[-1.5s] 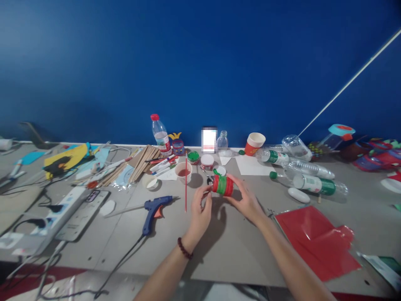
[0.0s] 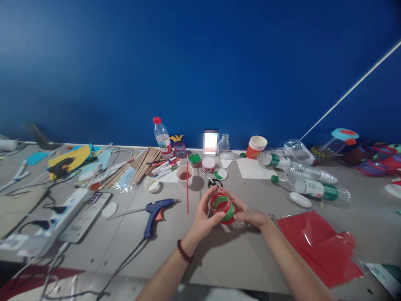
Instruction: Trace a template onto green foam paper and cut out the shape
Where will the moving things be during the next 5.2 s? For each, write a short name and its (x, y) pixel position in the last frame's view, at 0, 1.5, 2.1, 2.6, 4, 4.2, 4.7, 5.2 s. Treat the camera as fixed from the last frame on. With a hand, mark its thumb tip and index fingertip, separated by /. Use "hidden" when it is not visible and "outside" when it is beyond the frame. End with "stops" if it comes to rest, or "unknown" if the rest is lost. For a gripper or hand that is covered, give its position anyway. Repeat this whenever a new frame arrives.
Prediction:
red and green painted plastic cup: (221, 207) (240, 170) (244, 164) stops
clear plastic pack of colored sheets: (316, 247) (316, 247) (316, 247) (316, 247) (265, 224) stops
red foam sheet: (320, 247) (320, 247) (320, 247) (320, 247) (268, 224) stops
left hand: (224, 213)/(216, 187) (221, 210)/(225, 207) (223, 211)/(229, 205) (224, 215)/(232, 213) (239, 239)/(244, 221) (239, 240)/(244, 225) (236, 237)/(244, 224) (236, 239)/(244, 224)
right hand: (232, 219)/(220, 189) (234, 177)/(241, 171) (240, 171)/(247, 168) (278, 205)/(279, 195) (300, 221)/(293, 214) (293, 213)/(291, 216) (291, 215)/(291, 212) (293, 216)/(298, 216)

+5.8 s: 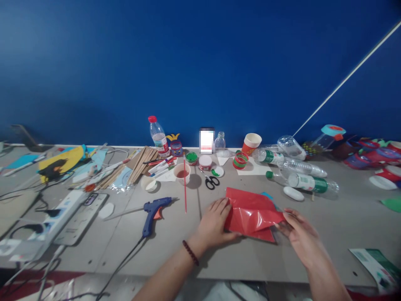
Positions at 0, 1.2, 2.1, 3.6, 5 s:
clear plastic pack of colored sheets: (251, 215) (250, 216) (245, 227) (234, 231) (230, 229)
red foam sheet: (254, 214) (254, 215) (268, 215) (265, 231) (259, 219)
green foam sheet: hidden hidden (243, 226) (233, 231) (229, 229)
left hand: (242, 239)/(235, 206) (234, 239)/(238, 208) (218, 205)/(219, 207) (224, 212)/(223, 206) (215, 208)/(216, 205)
right hand: (284, 213)/(286, 210) (284, 224)/(277, 221) (259, 196)/(258, 198) (253, 213)/(253, 220) (260, 212)/(259, 215)

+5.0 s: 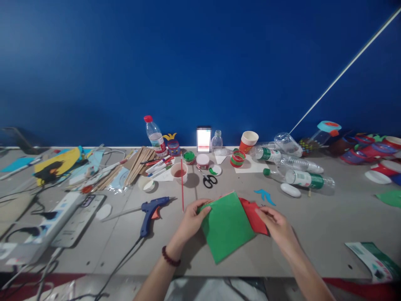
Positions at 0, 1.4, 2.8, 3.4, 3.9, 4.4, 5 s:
clear plastic pack of colored sheets: (227, 227) (230, 230) (224, 208) (222, 214) (231, 241) stops
red foam sheet: (254, 217) (266, 221) (243, 212) (261, 222) (300, 210) (256, 204) (236, 218)
green foam sheet: (226, 227) (229, 230) hidden hidden (231, 241) stops
left hand: (212, 207)/(213, 204) (212, 216)/(214, 212) (232, 233)/(241, 219) (213, 209)/(219, 208) (238, 193)/(244, 194) (237, 183)/(239, 185) (219, 194)/(218, 206)
right hand: (256, 210)/(256, 212) (265, 207)/(258, 205) (254, 216)/(250, 211) (290, 205)/(275, 192) (291, 179)/(280, 182) (263, 182)/(261, 183) (248, 191)/(257, 208)

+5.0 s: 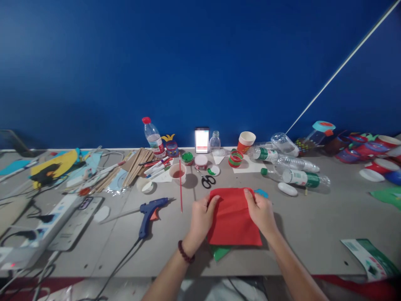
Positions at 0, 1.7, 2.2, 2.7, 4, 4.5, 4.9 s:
clear plastic pack of colored sheets: (221, 252) (217, 209) (219, 216) stops
red foam sheet: (234, 217) (235, 204) stops
green foam sheet: (221, 252) (216, 209) (218, 216) (217, 216) (219, 217) (221, 218) (225, 218)
left hand: (217, 194)/(217, 206) (222, 234)/(229, 227) (228, 244)/(231, 242) (229, 244)/(231, 241) (228, 244)/(230, 241) (227, 246)/(231, 241) (219, 245)/(225, 236)
right hand: (246, 190)/(255, 207) (237, 205)/(231, 210) (249, 206)/(247, 205) (242, 217)/(233, 211) (232, 213)/(237, 216) (234, 212)/(237, 214) (241, 209)/(237, 209)

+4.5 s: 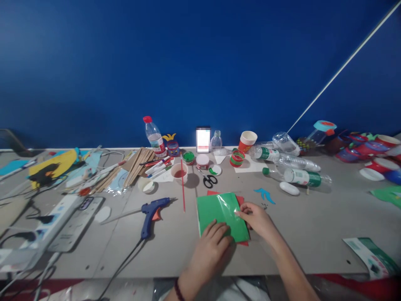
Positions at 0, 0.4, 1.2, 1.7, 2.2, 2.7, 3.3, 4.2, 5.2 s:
clear plastic pack of colored sheets: (220, 217) (221, 217) (234, 220) (270, 232) (270, 233) (273, 233) (313, 232) (314, 225) (314, 225)
red foam sheet: (241, 202) (241, 202) (241, 202) (251, 206) (239, 244) (240, 225) (282, 221) (278, 208) (278, 208)
green foam sheet: (223, 217) (227, 218) (262, 200) (229, 212) (227, 214) (215, 213) (230, 216) (234, 218) (228, 214)
blue leaf-shaped template: (264, 195) (264, 195) (264, 195) (264, 195) (264, 195) (264, 195) (264, 195) (264, 194) (226, 194)
left hand: (230, 246)/(234, 241) (222, 245)/(228, 235) (223, 244)/(228, 220) (262, 283)/(256, 239) (212, 227)/(211, 242) (206, 236)/(210, 239) (215, 236)/(219, 240) (232, 215)/(228, 198) (225, 211)/(232, 201)
right hand: (236, 212)/(239, 213) (243, 208)/(239, 209) (285, 206)/(281, 202) (248, 230)/(238, 227) (252, 225)/(244, 219) (243, 232)/(241, 220) (286, 222)/(280, 208) (261, 194)/(263, 193) (233, 195)/(229, 195)

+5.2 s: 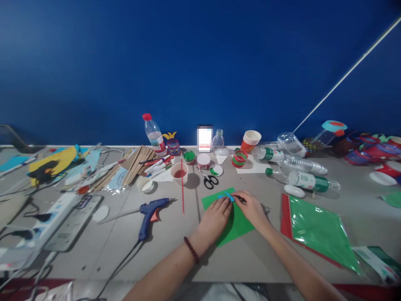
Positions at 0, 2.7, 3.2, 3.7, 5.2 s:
black pen: hidden (99, 147) (249, 204) (245, 267) (240, 174)
left hand: (226, 213)/(233, 203) (235, 223)/(234, 206) (233, 222)/(234, 204) (236, 274)/(230, 270) (243, 230)/(239, 207)
right hand: (235, 197)/(230, 196) (112, 157)/(99, 157) (246, 204)/(236, 195) (253, 266)/(252, 277) (237, 177)/(236, 176)

